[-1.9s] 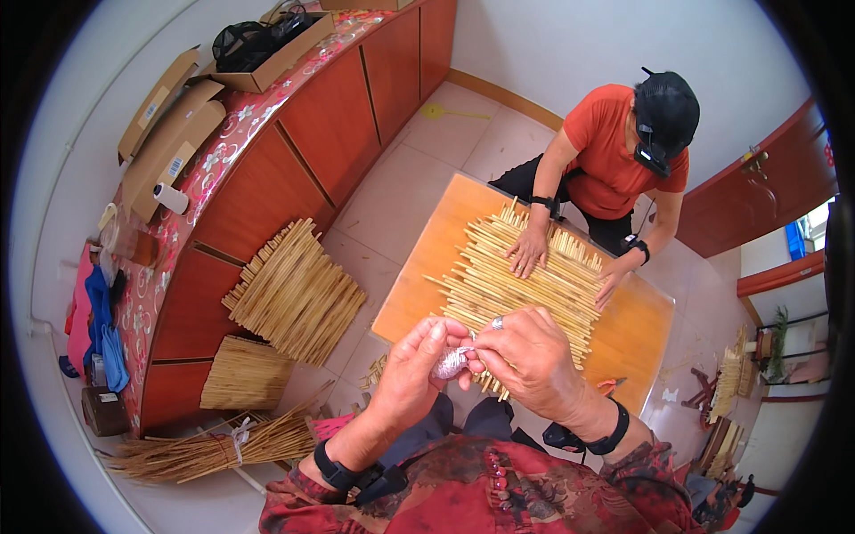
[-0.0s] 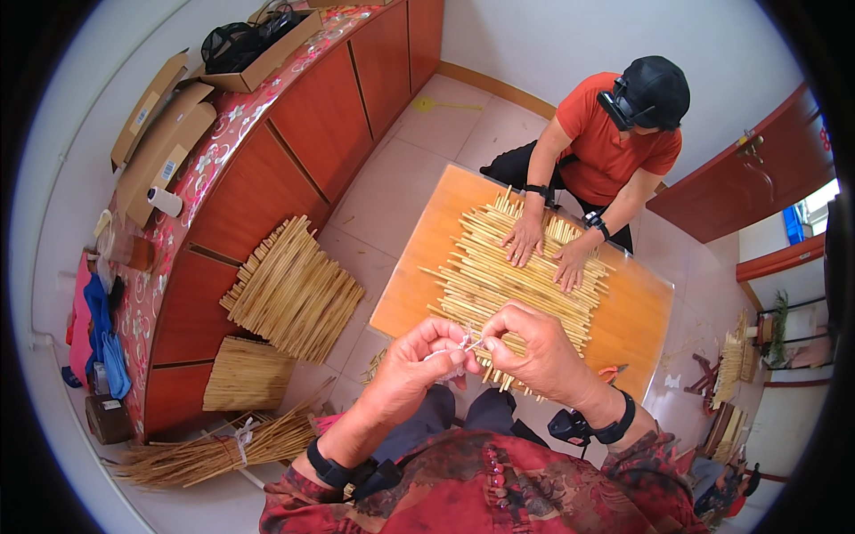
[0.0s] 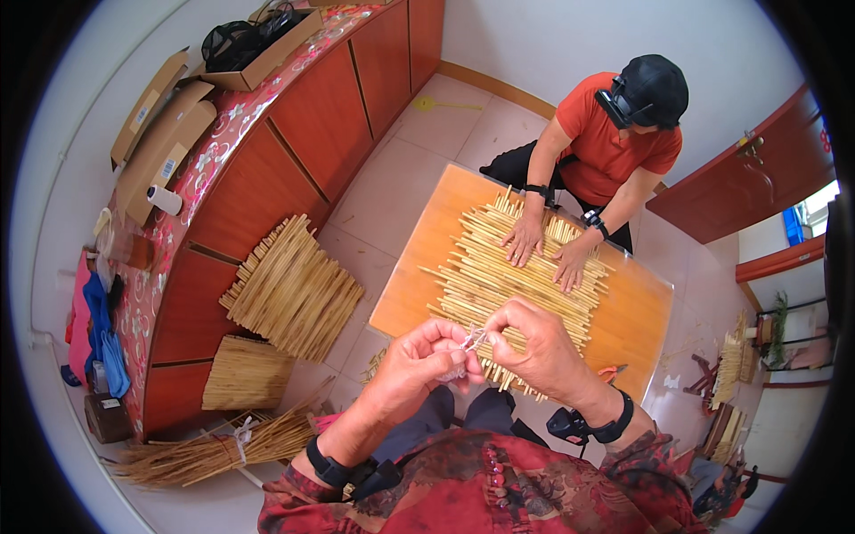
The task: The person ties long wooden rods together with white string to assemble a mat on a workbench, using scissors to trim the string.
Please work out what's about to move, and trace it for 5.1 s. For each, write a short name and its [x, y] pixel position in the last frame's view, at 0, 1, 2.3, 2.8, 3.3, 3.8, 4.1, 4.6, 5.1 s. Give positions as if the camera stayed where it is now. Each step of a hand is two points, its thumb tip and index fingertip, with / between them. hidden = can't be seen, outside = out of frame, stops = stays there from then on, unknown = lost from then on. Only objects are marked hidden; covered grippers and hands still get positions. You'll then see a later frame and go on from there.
small ball of white string: [452, 367] [414, 369] [400, 369] [478, 375] [541, 400] [562, 414] [548, 413] [535, 421] [525, 419]
left hand: [457, 348]/[464, 340] [417, 337]/[425, 342] [403, 337]/[414, 335] [489, 375]/[497, 361] [546, 408]/[553, 382] [555, 408]/[572, 396] [546, 398]/[564, 401] [534, 397]/[542, 396] [536, 409]/[541, 404]
right hand: [494, 340]/[497, 335] [488, 332]/[483, 334] [528, 348]/[524, 349] [608, 328]/[591, 342] [661, 329]/[645, 341] [663, 312]/[649, 324] [654, 318]/[639, 331] [644, 329]/[629, 342] [636, 332]/[626, 344]

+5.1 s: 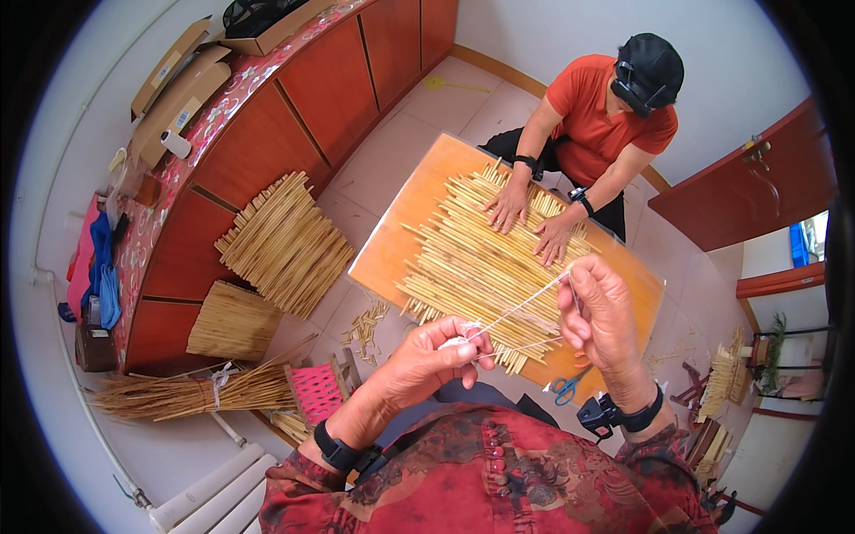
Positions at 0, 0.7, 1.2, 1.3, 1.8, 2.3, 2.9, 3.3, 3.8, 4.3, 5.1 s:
small ball of white string: [456, 348] [436, 328] [435, 338] [430, 336] [405, 335] [330, 340] [345, 352] [337, 370] [317, 368] [329, 365] [247, 307]
left hand: [467, 338]/[476, 337] [447, 327]/[456, 325] [443, 336]/[452, 327] [440, 337]/[450, 328] [405, 334]/[414, 323] [330, 335]/[331, 325] [330, 339]/[348, 337] [322, 350]/[345, 352] [300, 343]/[328, 338] [316, 337]/[344, 332] [218, 280]/[254, 275]
right hand: [583, 268]/[571, 282] [576, 326]/[576, 321] [597, 300]/[596, 262] [609, 287]/[625, 228] [680, 251]/[666, 222] [632, 295]/[619, 287] [535, 322]/[540, 322] [378, 345]/[362, 334] [373, 328]/[365, 330] [364, 354]/[353, 340] [537, 277]/[540, 285]

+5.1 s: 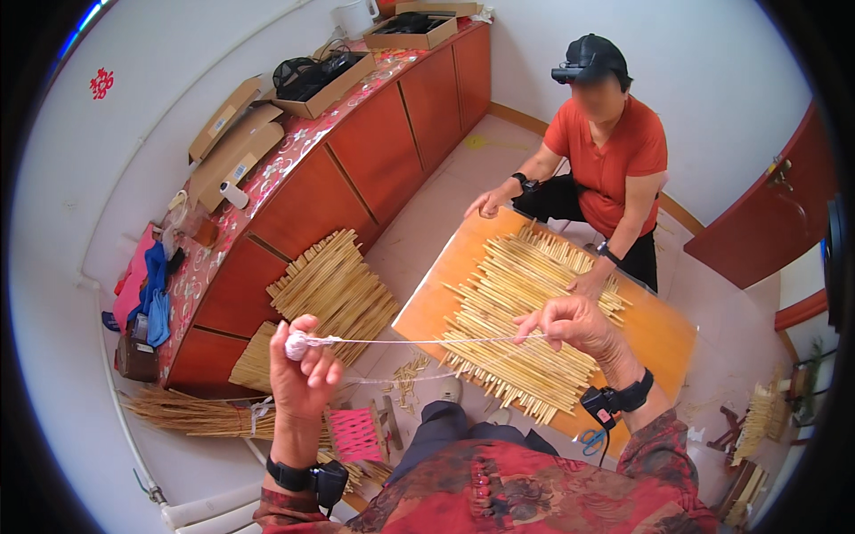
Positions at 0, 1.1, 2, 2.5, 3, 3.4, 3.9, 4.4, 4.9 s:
small ball of white string: [298, 346] [365, 368] [443, 357] [476, 374] [478, 368] [510, 382] [538, 393] [564, 395] [587, 396]
blue-handled scissors: [592, 439] [592, 439] [592, 439] [592, 439] [592, 439] [592, 439] [592, 439] [587, 431] [610, 444]
left hand: [275, 322]/[305, 321] [373, 373]/[376, 348] [456, 374]/[446, 344] [483, 390]/[482, 360] [482, 385]/[490, 358] [522, 371]/[524, 374] [554, 388]/[556, 388] [581, 391]/[583, 391] [608, 385]/[609, 385]
right hand: [544, 330]/[547, 337] [728, 263]/[725, 257] [691, 358]/[693, 347] [509, 382]/[506, 365] [542, 349]/[543, 345] [552, 363]/[550, 361] [568, 410]/[565, 407] [574, 441]/[591, 440] [598, 450]/[606, 444]

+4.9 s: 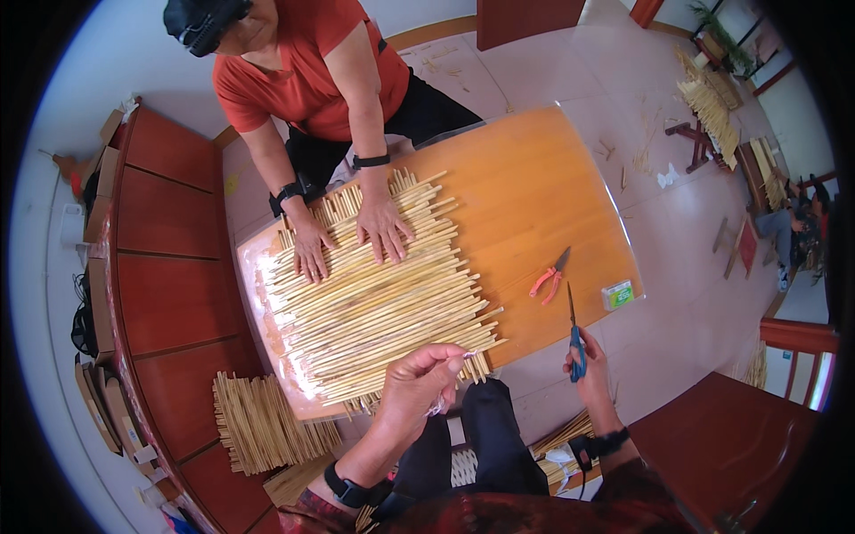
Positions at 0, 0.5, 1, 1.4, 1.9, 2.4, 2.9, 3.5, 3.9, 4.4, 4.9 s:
small ball of white string: [438, 403] [436, 445] hidden hidden hidden hidden hidden hidden hidden hidden hidden
blue-handled scissors: [576, 342] [522, 438] [522, 473] [542, 473] [566, 479] [601, 467] [603, 465] [606, 468] [598, 464] [600, 441] [597, 447]
left hand: [459, 358]/[466, 352] [457, 387]/[465, 384] [463, 428]/[471, 422] [484, 437]/[495, 429] [522, 437]/[527, 434] [568, 428]/[572, 423] [577, 424]/[581, 419] [568, 422]/[575, 420] [573, 410]/[579, 407] [566, 427]/[576, 423] [567, 423]/[567, 426]
right hand: [570, 357]/[576, 335] [516, 476]/[537, 418] [511, 501]/[537, 448] [524, 501]/[554, 448] [542, 504]/[563, 455] [563, 503]/[595, 443] [571, 501]/[600, 448] [574, 498]/[597, 455] [574, 496]/[572, 459] [574, 482]/[601, 425] [574, 480]/[593, 434]

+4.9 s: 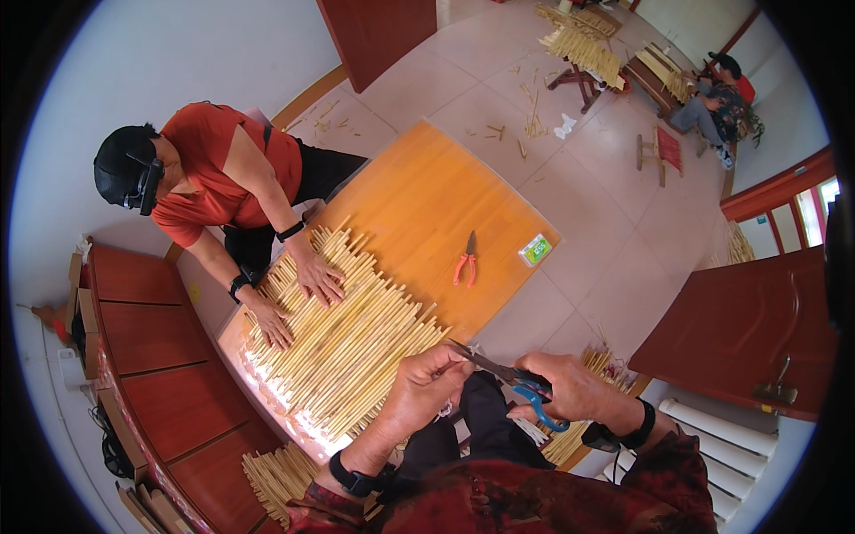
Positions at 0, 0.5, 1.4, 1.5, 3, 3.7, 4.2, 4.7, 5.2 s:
small ball of white string: hidden hidden [457, 395] [455, 394] [437, 383] [337, 377] [314, 423] [300, 368] [378, 7]
blue-handled scissors: [514, 379] [520, 383] [523, 377] [522, 375] [514, 289] [497, 277] stops
length of white string: hidden hidden hidden hidden hidden hidden [410, 400] [589, 346] [581, 302]
left hand: [469, 367]/[472, 369] [469, 356]/[475, 356] [472, 353]/[474, 354] [471, 352]/[473, 354] [433, 356]/[439, 338] [327, 360]/[338, 343] [314, 374]/[325, 365] [305, 341]/[314, 329] [388, 41]/[390, 3]
right hand: [515, 415]/[517, 371] [514, 425]/[509, 383] [515, 415]/[513, 364] [514, 414]/[514, 365] [511, 302]/[520, 284] [455, 322]/[450, 299] [443, 403]/[436, 405] [611, 361]/[601, 363] [610, 302]/[602, 305]

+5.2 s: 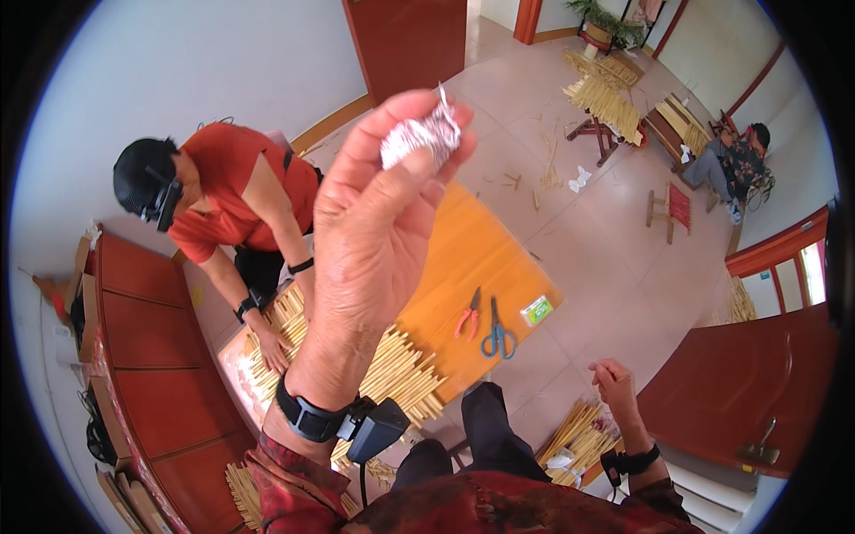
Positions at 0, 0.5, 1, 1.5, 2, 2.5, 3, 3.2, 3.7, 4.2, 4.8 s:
small ball of white string: [419, 140] [478, 233] [457, 298] [461, 302] [461, 302] [461, 302] [461, 302] [461, 302] [461, 302] [461, 302] hidden
length of white string: [572, 371] [569, 337] [568, 349] [540, 331] [389, 391] [310, 506] [289, 521] outside [271, 530] [283, 489] [293, 533]
left hand: [422, 157]/[427, 103] [474, 255]/[469, 239] [459, 310]/[456, 299] [456, 315]/[455, 301] [377, 395]/[394, 377] [272, 508]/[279, 496] outside/[295, 531] outside outside outside/[322, 532] [305, 531]/[289, 515]
right hand: [600, 369]/[593, 371] [577, 344]/[570, 347] [568, 352]/[562, 351] [550, 339]/[546, 339] [414, 407]/[404, 400] [352, 505]/[341, 503] [308, 517]/[296, 509] outside/[278, 530] [260, 513]/[266, 513] [221, 293]/[219, 290] [281, 524]/[279, 520]

